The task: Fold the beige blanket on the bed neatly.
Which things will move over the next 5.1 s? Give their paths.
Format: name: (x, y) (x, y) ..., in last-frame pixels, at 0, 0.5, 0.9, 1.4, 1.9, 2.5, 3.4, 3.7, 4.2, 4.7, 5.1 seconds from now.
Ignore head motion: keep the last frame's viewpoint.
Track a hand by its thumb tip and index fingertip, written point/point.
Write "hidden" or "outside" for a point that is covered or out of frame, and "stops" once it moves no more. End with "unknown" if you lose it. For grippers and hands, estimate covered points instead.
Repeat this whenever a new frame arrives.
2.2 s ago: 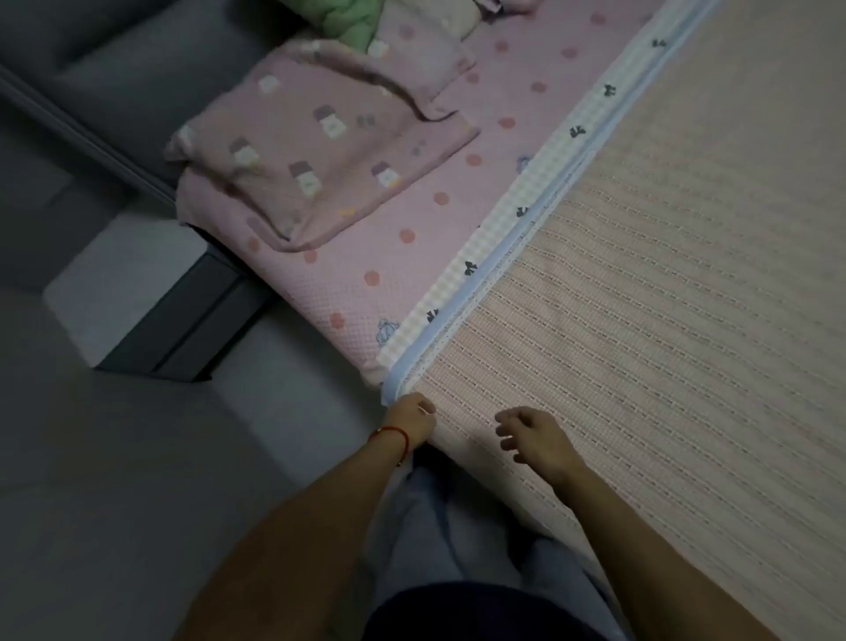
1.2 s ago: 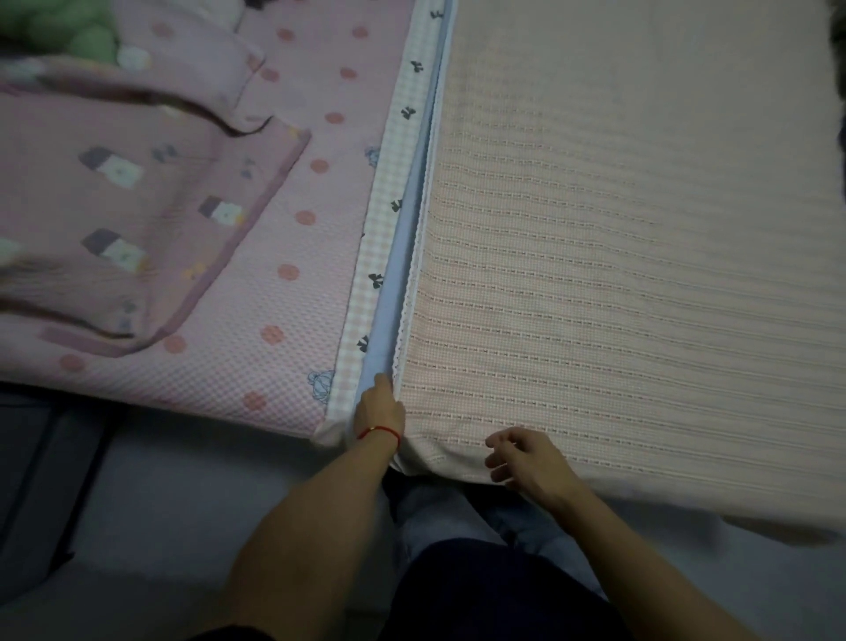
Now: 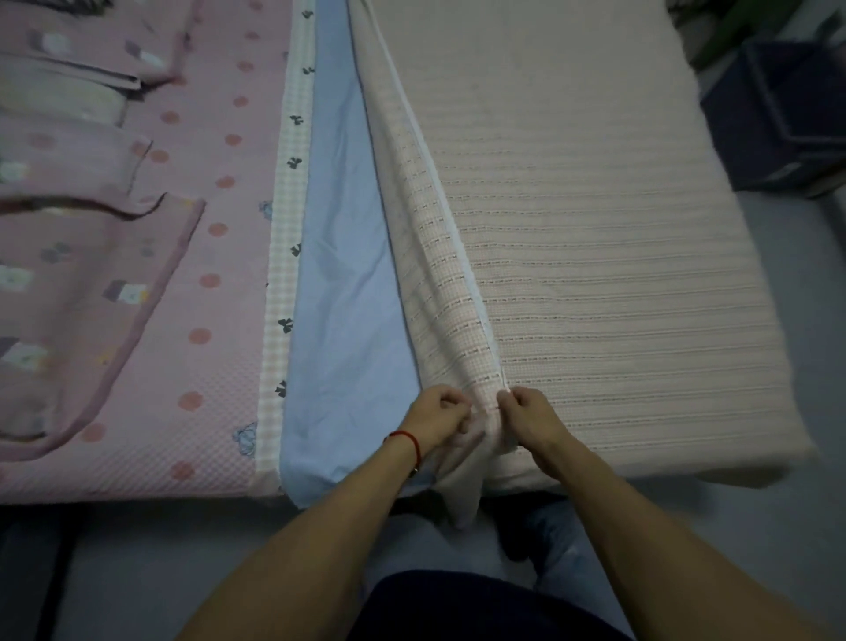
beige striped blanket with lace trim: (575, 198) (699, 188) (715, 185) (509, 82) stops
left hand: (462, 410)/(470, 409) (631, 379)/(615, 385) (732, 385)/(728, 392) (800, 417)/(767, 406) outside outside outside outside outside outside outside
right hand: (503, 396)/(507, 416) (631, 408)/(644, 417) (751, 422)/(758, 428) (844, 428)/(838, 428) outside outside outside outside outside outside outside

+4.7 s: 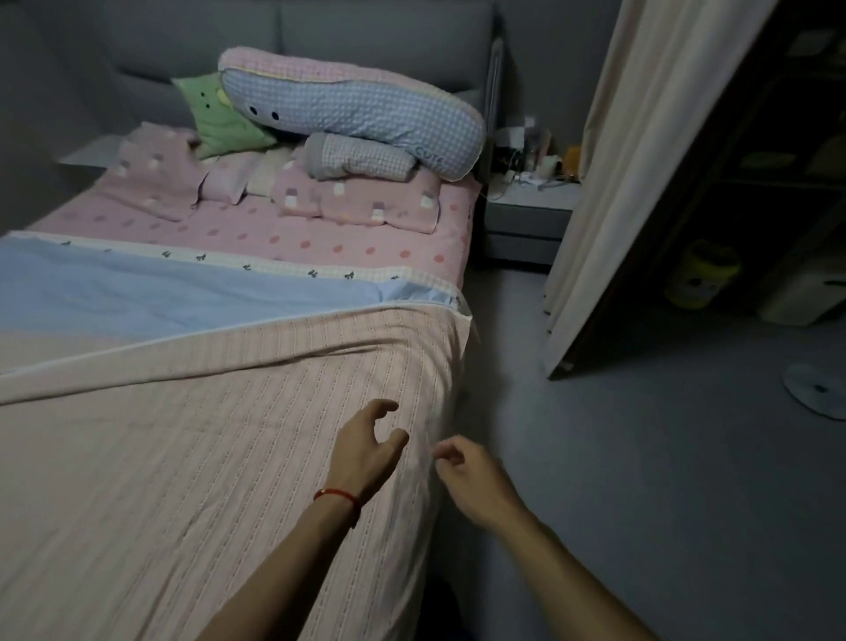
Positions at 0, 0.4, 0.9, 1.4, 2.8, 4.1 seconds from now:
beige striped blanket with lace trim: (185, 469) (185, 469) (185, 469) (294, 350) (290, 354) (186, 483)
left hand: (404, 427)/(397, 400) (426, 327)/(417, 312) (416, 295)/(405, 292) (409, 302)/(398, 303) (404, 309)/(395, 311) (329, 524)/(325, 532)
right hand: (438, 458)/(431, 451) (467, 349)/(463, 354) (440, 305)/(436, 307) (425, 309)/(424, 305) (432, 306)/(429, 305) (448, 539)/(441, 528)

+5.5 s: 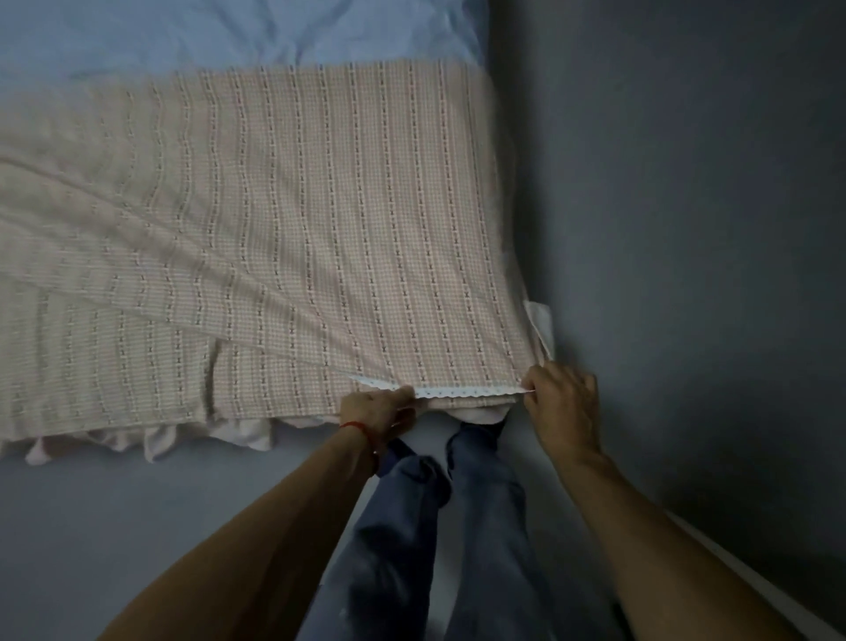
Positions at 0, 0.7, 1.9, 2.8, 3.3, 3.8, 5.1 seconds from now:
beige striped blanket with lace trim: (225, 244) (247, 247) (99, 264) (111, 256) (59, 275) (29, 284) (9, 264)
left hand: (414, 391)/(411, 398) (383, 382)/(388, 384) (179, 370)/(195, 368) (159, 383)/(173, 368) (160, 402)/(145, 409) (62, 392)/(91, 390) outside
right hand: (537, 407)/(534, 395) (501, 366)/(498, 376) (352, 350)/(360, 305) (237, 374)/(245, 390) (261, 393)/(270, 396) (48, 333)/(61, 336) (174, 356)/(188, 316)

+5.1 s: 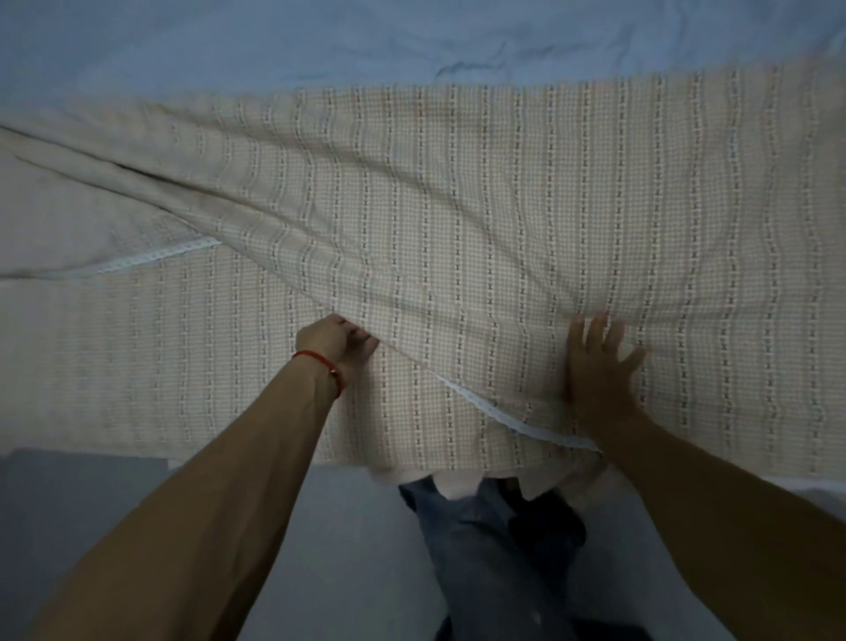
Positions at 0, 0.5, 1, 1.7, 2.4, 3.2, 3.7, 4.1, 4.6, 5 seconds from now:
beige striped blanket with lace trim: (423, 271) (416, 257) (413, 280) (423, 284) (397, 286) (322, 268) (318, 264) (320, 265) (314, 270) (310, 272)
left hand: (354, 336)/(356, 322) (369, 299)/(377, 297) (324, 413)/(336, 409) (269, 436)/(286, 430) (276, 449)/(282, 445) (128, 377)/(135, 364) (132, 405)/(154, 396) (114, 353)/(143, 351) (125, 405)/(137, 395) (134, 430)/(128, 439)
right hand: (581, 390)/(590, 344) (577, 385)/(590, 326) (378, 429)/(350, 455) (431, 451)/(428, 450) (445, 454)/(489, 461) (267, 389)/(290, 343) (265, 392)/(285, 348) (265, 393)/(284, 349) (212, 428)/(213, 443) (240, 441)/(244, 457)

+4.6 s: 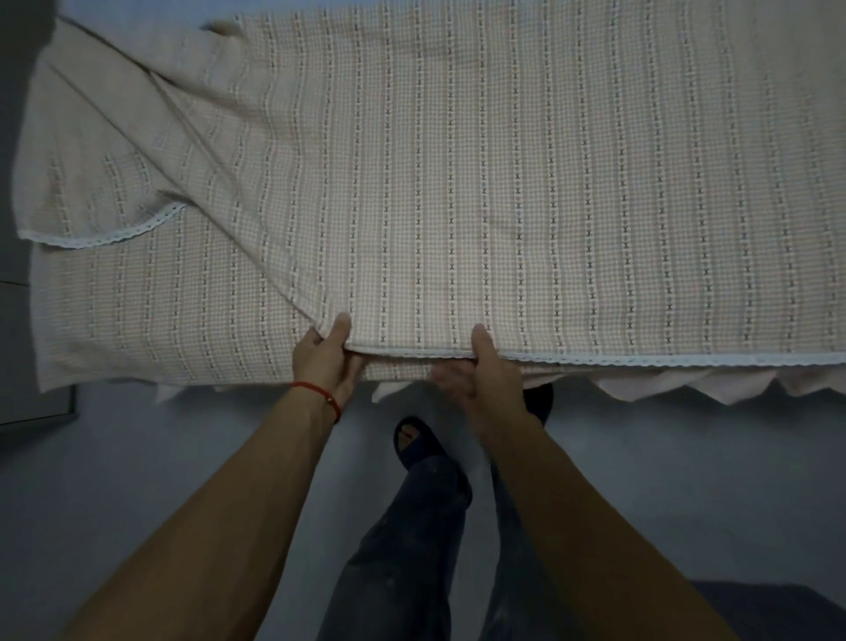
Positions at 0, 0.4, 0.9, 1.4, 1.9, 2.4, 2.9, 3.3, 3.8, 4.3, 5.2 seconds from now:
beige striped blanket with lace trim: (496, 192) (493, 194) (486, 194) (435, 210) (435, 210) (435, 210) (349, 210) (318, 221) (315, 245) (331, 245) (347, 234)
left hand: (350, 317)/(351, 311) (358, 347)/(354, 356) (343, 338)/(336, 334) (225, 295)/(209, 266) (229, 309)/(234, 263) (190, 280)/(204, 269) (28, 214)/(40, 213) outside (9, 344)/(33, 348) (3, 326)/(7, 312) (102, 368)/(138, 337)
right hand: (471, 330)/(455, 355) (490, 350)/(495, 369) (423, 310)/(424, 319) (370, 293)/(368, 209) (388, 285)/(375, 208) (364, 271)/(374, 224) (84, 218)/(97, 234) (81, 297)/(126, 311) (72, 353)/(89, 351) (75, 356)/(88, 356) (187, 363)/(204, 367)

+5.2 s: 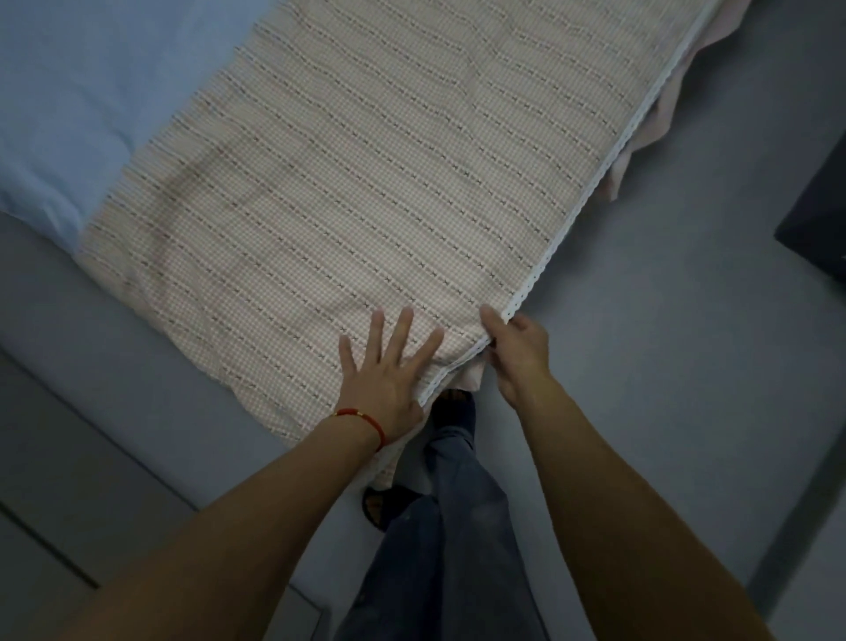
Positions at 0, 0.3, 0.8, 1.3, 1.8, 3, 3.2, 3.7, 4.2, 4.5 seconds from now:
beige striped blanket with lace trim: (436, 152) (434, 140) (429, 150) (431, 130) (434, 110) (412, 56) (391, 31) (357, 33) (314, 25) (307, 32)
left hand: (421, 399)/(435, 325) (416, 396)/(430, 330) (234, 275)/(225, 247) (142, 225)/(123, 229) (110, 240)/(126, 226) outside/(4, 271) outside outside outside outside
right hand: (483, 310)/(486, 312) (430, 365)/(435, 356) (410, 380)/(432, 380) (401, 408)/(417, 417) (372, 425)/(410, 436) (277, 479)/(306, 452) (233, 522)/(278, 481) outside/(185, 622) outside outside

